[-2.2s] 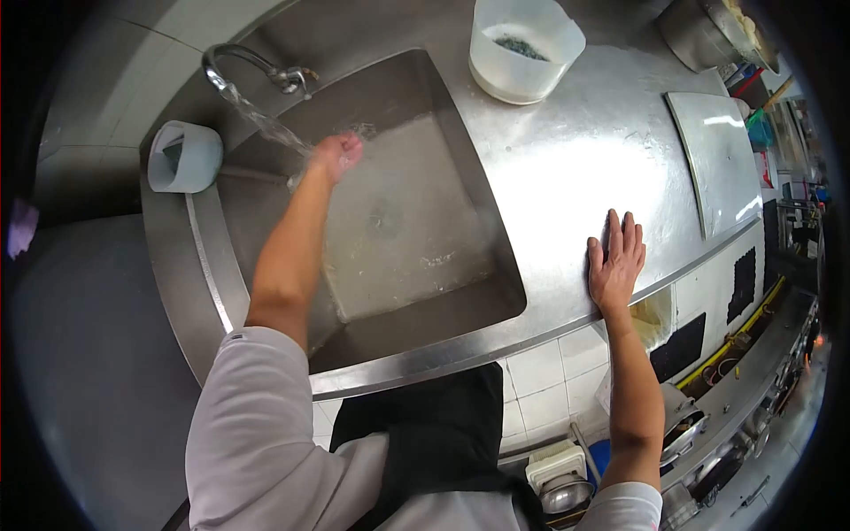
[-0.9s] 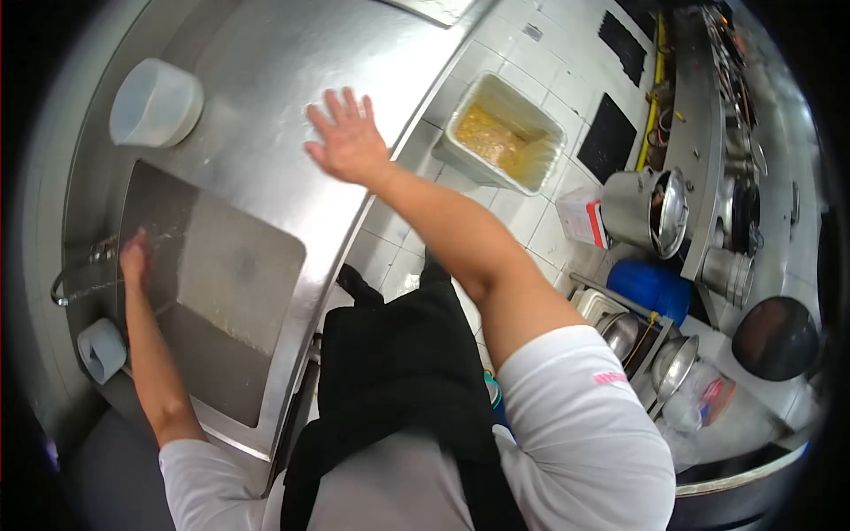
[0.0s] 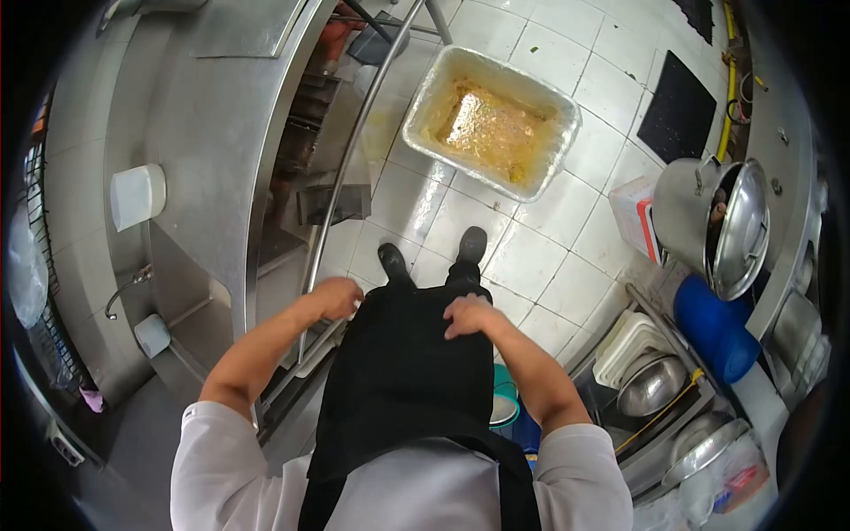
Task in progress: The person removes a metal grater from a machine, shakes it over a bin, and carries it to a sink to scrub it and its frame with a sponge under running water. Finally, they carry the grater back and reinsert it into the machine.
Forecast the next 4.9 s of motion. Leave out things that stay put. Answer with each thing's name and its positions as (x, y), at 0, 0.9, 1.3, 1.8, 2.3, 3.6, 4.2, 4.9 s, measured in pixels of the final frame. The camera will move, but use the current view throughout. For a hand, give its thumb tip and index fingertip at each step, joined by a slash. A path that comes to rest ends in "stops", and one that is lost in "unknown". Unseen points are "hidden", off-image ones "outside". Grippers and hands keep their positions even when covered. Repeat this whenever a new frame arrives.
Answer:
plastic-lined waste bin: (491, 123) (491, 123) (491, 124) (482, 118) (460, 99) stops
perforated metal grater plate: hidden hidden hidden hidden hidden (313, 123) (289, 117) (292, 106)
left hand: (353, 311)/(358, 299) (365, 300)/(369, 301) (337, 165)/(334, 165) (357, 158)/(353, 160) (368, 156)/(366, 161) (315, 108)/(317, 112) (265, 111)/(267, 115) (273, 97)/(272, 106)
right hand: (449, 336)/(449, 319) (522, 207)/(520, 203) (559, 156)/(557, 161) (549, 147)/(550, 160) (526, 110)/(529, 120) (538, 100)/(547, 112) stops

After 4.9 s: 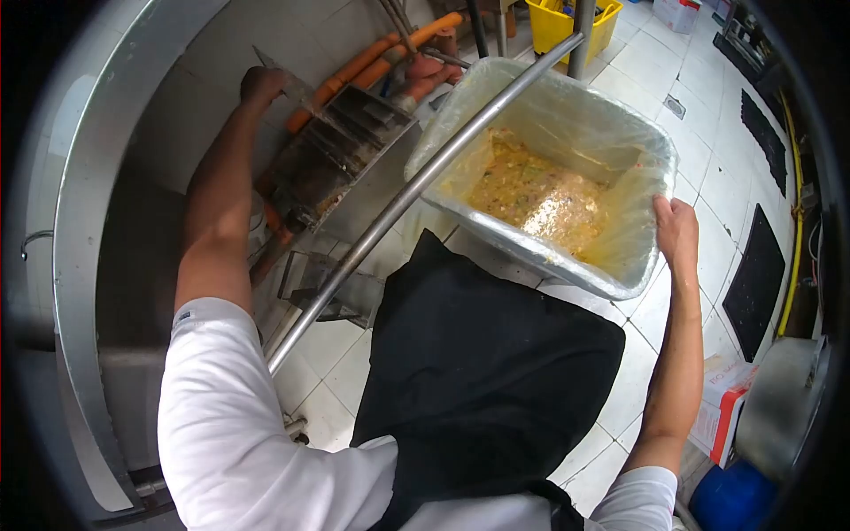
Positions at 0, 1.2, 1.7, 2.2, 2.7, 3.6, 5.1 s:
plastic-lined waste bin: (545, 177) (546, 179) (547, 178) (547, 180) (548, 177) (554, 179) (460, 250)
perforated metal grater plate: (303, 98) (299, 106) (299, 119) (290, 115) (291, 119) hidden hidden
left hand: (284, 74)/(279, 87) (278, 99)/(266, 99) (278, 118)/(268, 111) (275, 109)/(265, 113) (279, 118)/(273, 126) (239, 191)/(259, 183) unknown
right hand: (660, 195)/(661, 216) (659, 194)/(660, 216) (659, 195)/(662, 218) (659, 194)/(661, 218) (659, 195)/(663, 219) (678, 208)/(666, 216) unknown

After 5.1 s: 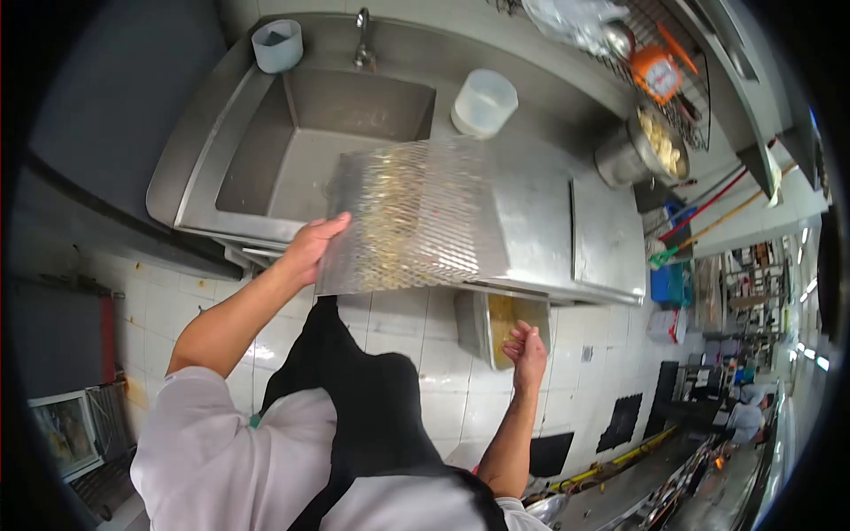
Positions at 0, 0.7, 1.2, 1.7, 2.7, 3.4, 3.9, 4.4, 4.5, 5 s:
perforated metal grater plate: (412, 216) (316, 126) (338, 137) (367, 122) (353, 133) (352, 149) (347, 153) (345, 152) (346, 148) (350, 135)
blue-green scrub sponge: hidden hidden hidden hidden (398, 88) (342, 134) (348, 134) (368, 153) (369, 162) (349, 156)
left hand: (345, 214)/(359, 225) (304, 120)/(295, 127) (335, 124)/(330, 124) (360, 123)/(356, 123) (343, 121)/(346, 119) (337, 152)/(339, 151) (333, 156)/(333, 156) (334, 154)/(330, 153) (336, 150)/(333, 149) (344, 130)/(338, 138)
right hand: (535, 329)/(520, 324) (375, 61)/(374, 53) (339, 81)/(335, 82) (437, 61)/(435, 61) (405, 79)/(407, 70) (343, 139)/(349, 130) (348, 141)/(350, 133) (356, 154)/(361, 146) (360, 167)/(365, 158) (349, 161)/(348, 153)

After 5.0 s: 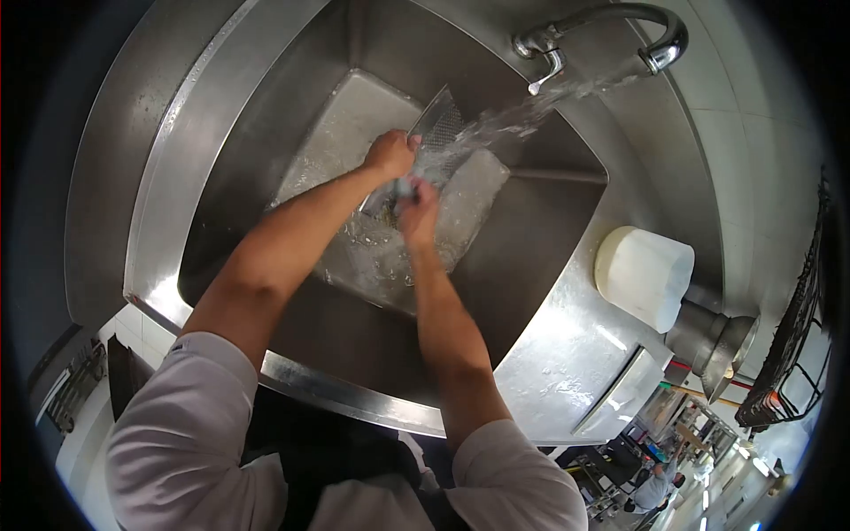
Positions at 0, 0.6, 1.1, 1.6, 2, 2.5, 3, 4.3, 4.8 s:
perforated metal grater plate: (425, 153) (429, 156) (412, 169) (426, 170) (456, 180) (475, 212) (417, 198) (429, 162) (425, 164)
blue-green scrub sponge: (410, 189) (390, 197) (435, 143) (448, 163) (476, 231) (499, 192) (424, 159) (408, 206) (408, 228)
left hand: (418, 141)/(404, 145) (417, 143)/(407, 145) (410, 147)/(399, 148) (430, 150)/(421, 152) (454, 165)/(461, 159) (457, 183)/(464, 182) (419, 193)/(428, 174) (428, 135)/(418, 124) (427, 136)/(419, 137)
right hand: (407, 197)/(410, 182) (395, 213)/(389, 205) (434, 154)/(437, 143) (436, 168)/(443, 160) (472, 238)/(481, 231) (499, 207)/(507, 192) (429, 170)/(433, 152) (410, 215)/(408, 205) (407, 225)/(406, 220)

